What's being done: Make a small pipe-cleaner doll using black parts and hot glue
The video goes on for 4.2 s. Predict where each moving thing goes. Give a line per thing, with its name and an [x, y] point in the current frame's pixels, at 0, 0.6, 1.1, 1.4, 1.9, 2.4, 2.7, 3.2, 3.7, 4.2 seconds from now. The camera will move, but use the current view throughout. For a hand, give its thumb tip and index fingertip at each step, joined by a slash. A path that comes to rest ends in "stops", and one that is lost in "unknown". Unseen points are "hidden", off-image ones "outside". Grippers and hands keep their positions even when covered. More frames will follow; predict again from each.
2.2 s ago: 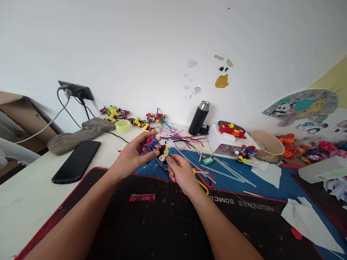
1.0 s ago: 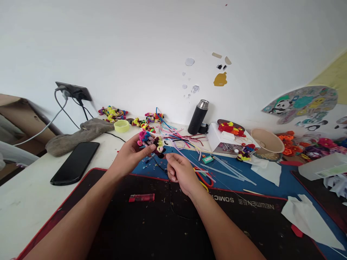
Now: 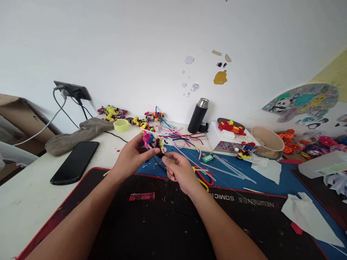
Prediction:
right hand: [162, 156]/[163, 158] [162, 156]/[163, 160] [160, 157]/[163, 161] [161, 157]/[162, 160] [162, 156]/[164, 159] [164, 155]/[164, 158] [165, 155]/[165, 159] [165, 154]/[166, 159] [165, 153]/[165, 160] [169, 149]/[171, 161]

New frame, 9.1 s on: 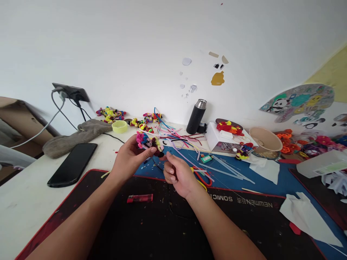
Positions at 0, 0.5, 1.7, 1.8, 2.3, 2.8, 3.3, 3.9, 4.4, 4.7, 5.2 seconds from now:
multicolored pipe-cleaner doll: [150, 142] [151, 143] [152, 144] [152, 144] [141, 136] [138, 136] [140, 141] stops
left hand: [159, 147]/[151, 140] [161, 148]/[153, 141] [162, 152]/[153, 144] [161, 152]/[153, 145] [151, 141]/[143, 138] [142, 140]/[137, 140] [145, 144]/[142, 142] stops

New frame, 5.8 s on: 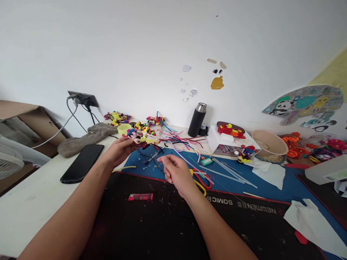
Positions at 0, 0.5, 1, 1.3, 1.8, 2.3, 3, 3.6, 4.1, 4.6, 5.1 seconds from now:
multicolored pipe-cleaner doll: [136, 136] [136, 146] [132, 150] stops
short bright yellow pipe cleaner: hidden hidden hidden hidden hidden hidden [147, 137] [151, 152] [151, 161] [153, 160] [148, 167]
left hand: [136, 138]/[138, 138] [139, 147]/[140, 145] [137, 149]/[136, 150] [136, 149]/[132, 144] [128, 142]/[126, 139] [143, 141]/[147, 142] [148, 132]/[146, 133] [153, 150]/[153, 150] [150, 161]/[150, 163] [128, 142]/[127, 145] [145, 165]/[148, 167]
right hand: [161, 156]/[158, 162] [160, 157]/[158, 162] [160, 157]/[158, 162] [159, 158]/[157, 164] [157, 159]/[155, 165] [155, 163]/[153, 168] [154, 165]/[151, 170] [156, 161]/[154, 165] [155, 161]/[155, 169] [157, 159]/[160, 171] [152, 165]/[155, 176]

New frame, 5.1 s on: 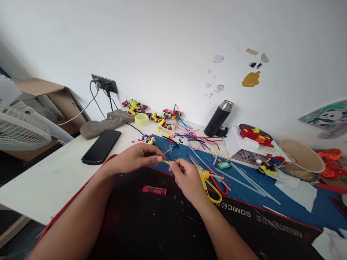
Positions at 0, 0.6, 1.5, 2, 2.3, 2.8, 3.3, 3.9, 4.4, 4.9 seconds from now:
short bright yellow pipe cleaner: [166, 162] [168, 163] [168, 161] [168, 161] [168, 161] [167, 160] [171, 153] [167, 157] [169, 154] [168, 161]
left hand: [164, 160]/[165, 162] [165, 163]/[160, 166] [166, 161]/[158, 165] [165, 161]/[157, 166] [165, 161]/[157, 165] [165, 158]/[158, 163] [156, 142]/[152, 148] [161, 155]/[156, 162] [146, 129]/[146, 137] [163, 163]/[163, 165]
right hand: [170, 161]/[171, 172] [172, 158]/[169, 168] [174, 158]/[171, 168] [175, 156]/[173, 167] [173, 157]/[171, 165] [172, 158]/[170, 166] [178, 154]/[175, 162] [173, 157]/[172, 164] [177, 155]/[174, 163] [175, 157]/[173, 165]

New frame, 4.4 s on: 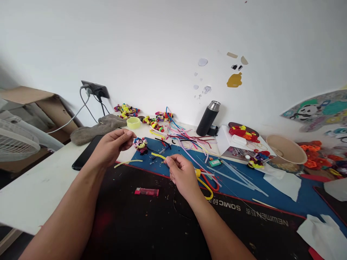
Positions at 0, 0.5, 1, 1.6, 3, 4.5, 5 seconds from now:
multicolored pipe-cleaner doll: [140, 145] [140, 145] [140, 145] [140, 145] [140, 145] [146, 143] [161, 149]
short bright yellow pipe cleaner: [158, 155] [158, 162] [159, 133] stops
pale yellow pipe cleaner piece: [128, 162] [128, 162] [128, 162] [132, 163] [150, 168] [151, 169] [156, 164]
left hand: [135, 132]/[136, 140] [153, 164]/[154, 167] [147, 130]/[149, 123] [129, 161]/[129, 164] [133, 143]/[129, 141] [150, 140]/[143, 131] [158, 144]/[152, 132]
right hand: [166, 155]/[165, 164] [164, 158]/[164, 166] [165, 159]/[164, 166] [162, 161]/[161, 168] [158, 165]/[157, 172] [157, 167]/[156, 172] [160, 163]/[157, 167]

